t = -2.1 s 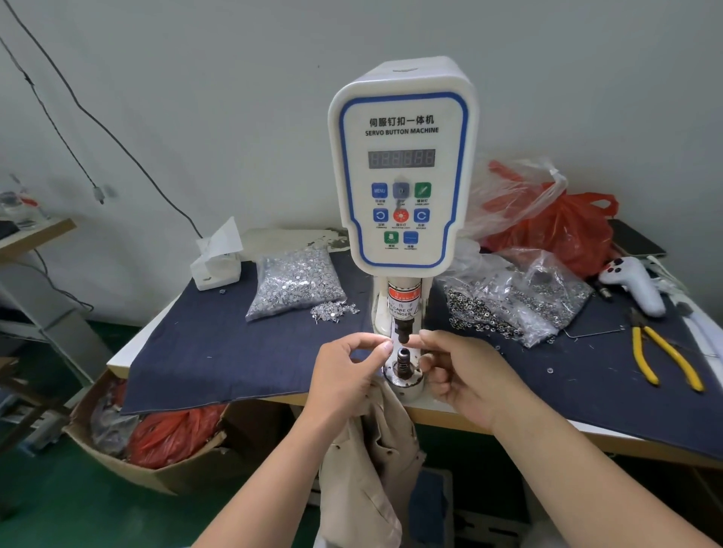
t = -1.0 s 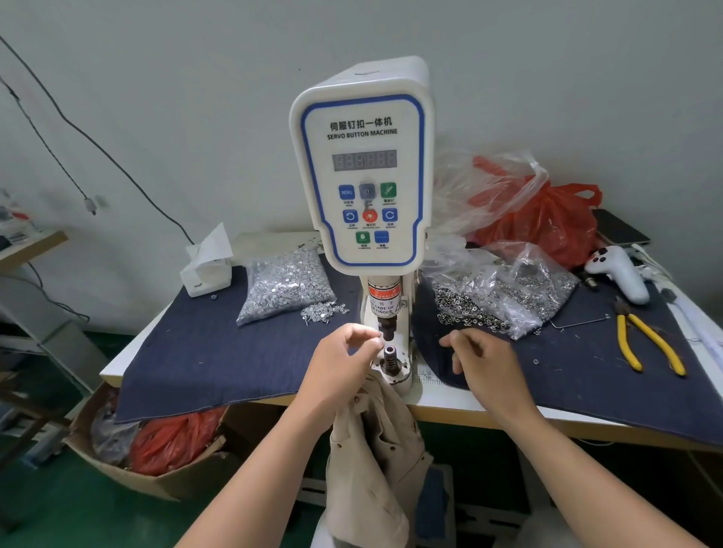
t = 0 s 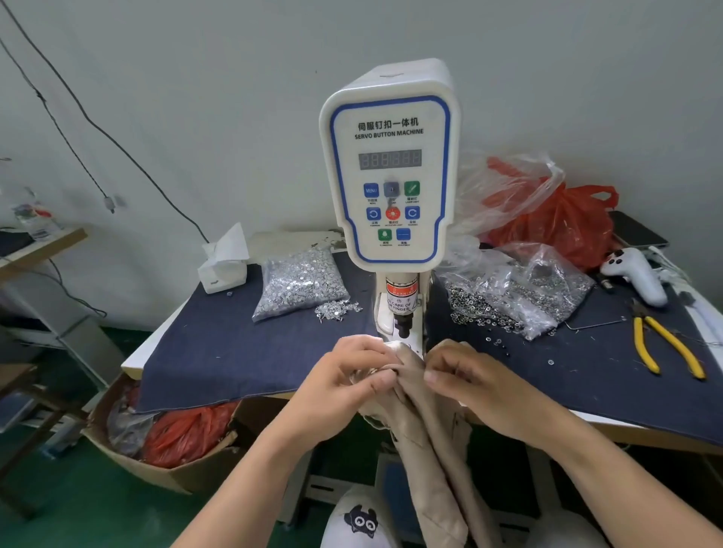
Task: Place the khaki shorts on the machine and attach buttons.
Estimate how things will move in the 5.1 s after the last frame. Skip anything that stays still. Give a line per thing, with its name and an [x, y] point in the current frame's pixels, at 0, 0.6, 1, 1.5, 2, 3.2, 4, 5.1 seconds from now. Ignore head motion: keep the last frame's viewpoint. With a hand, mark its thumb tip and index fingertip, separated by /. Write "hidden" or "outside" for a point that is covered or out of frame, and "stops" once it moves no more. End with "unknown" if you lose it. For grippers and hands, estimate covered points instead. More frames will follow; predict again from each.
khaki shorts: [429, 446] [425, 432] [428, 427] [422, 427] [420, 427] [421, 430] [432, 454] [343, 424]
left hand: [398, 373]/[406, 373] [382, 341]/[391, 370] [373, 336]/[378, 363] [373, 338]/[375, 366] [372, 340]/[372, 368] [373, 339]/[375, 371] [399, 394]/[398, 402] [323, 314]/[320, 314]
right hand: [421, 378]/[432, 392] [424, 369]/[431, 389] [422, 347]/[441, 367] [422, 339]/[440, 359] [430, 348]/[427, 364] [430, 350]/[425, 359] [429, 368]/[446, 395] [499, 317]/[500, 322]

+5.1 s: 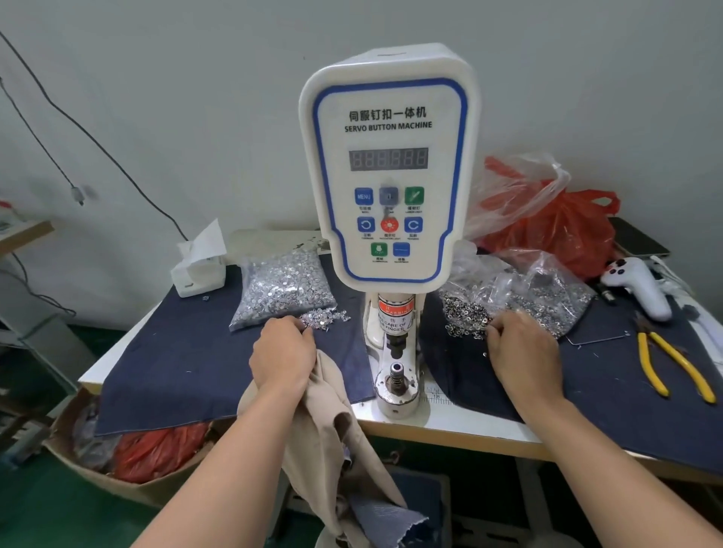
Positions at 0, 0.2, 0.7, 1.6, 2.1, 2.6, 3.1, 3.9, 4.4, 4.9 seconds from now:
khaki shorts: [328, 446] [330, 447] [329, 454] [372, 479] [377, 481] [382, 483] [388, 484] [388, 486] [387, 489] [399, 513]
left hand: [307, 324]/[304, 323] [304, 324]/[305, 324] [314, 330]/[317, 327] [367, 364]/[368, 356] [365, 361]/[361, 351] [372, 362]/[373, 354] [389, 359]/[392, 359] [396, 362]/[398, 364] [366, 342]/[377, 352] [386, 396]/[378, 394]
right hand: [498, 331]/[498, 337] [492, 333]/[500, 337] [496, 326]/[493, 322] [425, 354]/[423, 359] [399, 363]/[400, 367] [397, 359]/[399, 368] [434, 350]/[418, 359] [453, 357]/[436, 363] [441, 364]/[427, 370] [404, 439]/[417, 421]

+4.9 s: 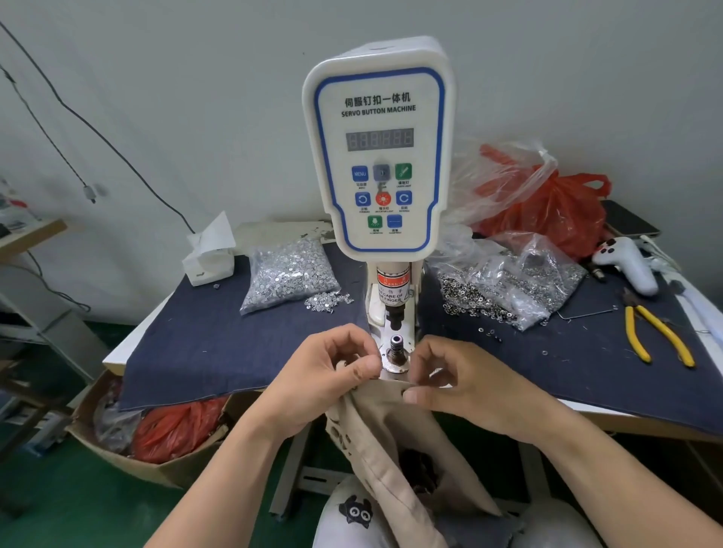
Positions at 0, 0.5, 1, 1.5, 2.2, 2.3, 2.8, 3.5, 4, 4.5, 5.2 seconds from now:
khaki shorts: [398, 458] [398, 449] [411, 433] [403, 414] [403, 419] [403, 417] [404, 419] [414, 449] [410, 454] [423, 435] [456, 442]
left hand: [385, 357]/[378, 358] [381, 363]/[379, 374] [372, 347]/[366, 372] [375, 325]/[359, 352] [373, 331]/[364, 354] [372, 331]/[365, 356] [373, 329]/[364, 355] [387, 379]/[379, 389] [394, 328]/[396, 346] [373, 343]/[383, 362] [380, 424]/[375, 430]
right hand: [402, 397]/[414, 380] [410, 377]/[412, 375] [415, 345]/[438, 371] [427, 332]/[427, 346] [427, 336]/[434, 352] [428, 336]/[435, 352] [428, 338]/[431, 353] [427, 341]/[442, 356] [409, 360]/[417, 374] [429, 343]/[446, 324] [501, 318]/[490, 320]

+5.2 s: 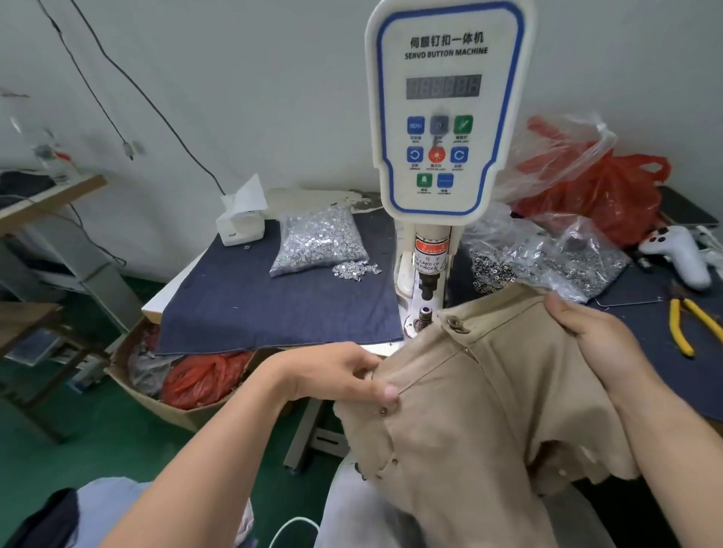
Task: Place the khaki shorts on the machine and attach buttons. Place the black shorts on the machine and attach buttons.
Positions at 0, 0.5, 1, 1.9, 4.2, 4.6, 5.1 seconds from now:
khaki shorts: [480, 412] [458, 415] [477, 425] [475, 398] hidden hidden hidden
black shorts: [47, 523] [47, 523] [47, 523] [47, 523] [47, 523] [47, 523] outside
left hand: [406, 388]/[398, 394] [414, 327]/[435, 319] [413, 355]/[420, 365] [356, 298]/[377, 323] unknown
right hand: [538, 296]/[526, 297] [460, 338]/[466, 310] [450, 358]/[445, 365] [507, 340]/[478, 308] unknown

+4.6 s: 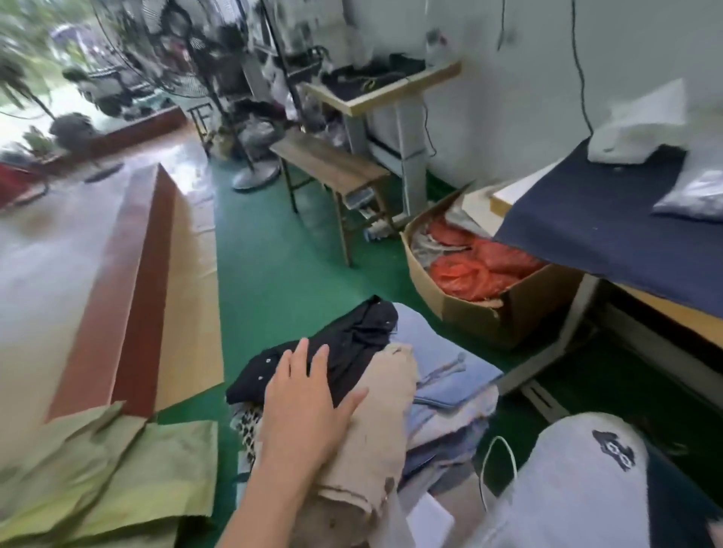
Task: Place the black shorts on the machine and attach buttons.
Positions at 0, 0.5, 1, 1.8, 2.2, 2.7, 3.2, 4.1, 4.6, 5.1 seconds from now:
black shorts: [333, 345] [361, 340] [630, 430] outside outside outside outside [671, 373] [669, 367] [673, 373]

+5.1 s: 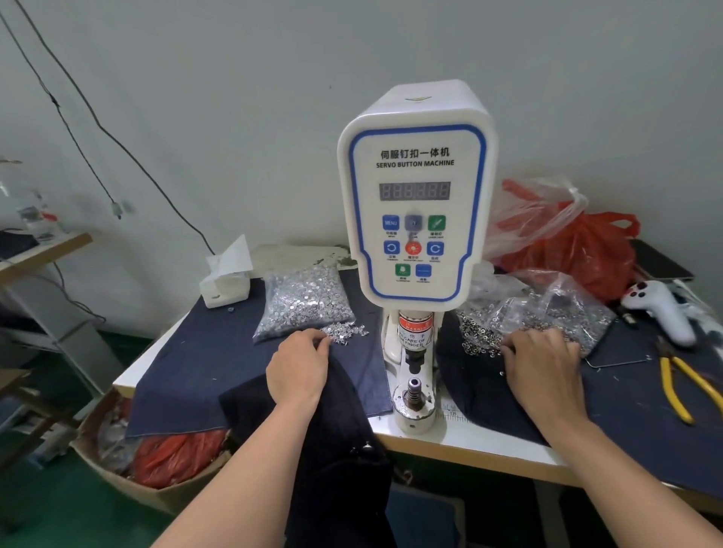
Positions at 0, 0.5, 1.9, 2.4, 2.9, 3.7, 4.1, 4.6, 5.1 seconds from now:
black shorts: [330, 463] [330, 464] [327, 466] [341, 481] [347, 489] [364, 487] [371, 486] [375, 487] [412, 505]
left hand: [324, 332]/[324, 331] [321, 338]/[324, 334] [344, 348]/[347, 347] [374, 362]/[376, 367] [387, 370]/[390, 375] [414, 376]/[411, 382] [415, 378]/[407, 385] [375, 350]/[383, 356] [368, 418]/[383, 384]
right hand: [508, 352]/[513, 351] [513, 349]/[517, 354] [448, 351]/[458, 369] [414, 370]/[415, 377] [415, 368]/[411, 378] [476, 370]/[458, 379] [475, 369]/[456, 382] [436, 401]/[432, 413] [449, 406]/[446, 427]

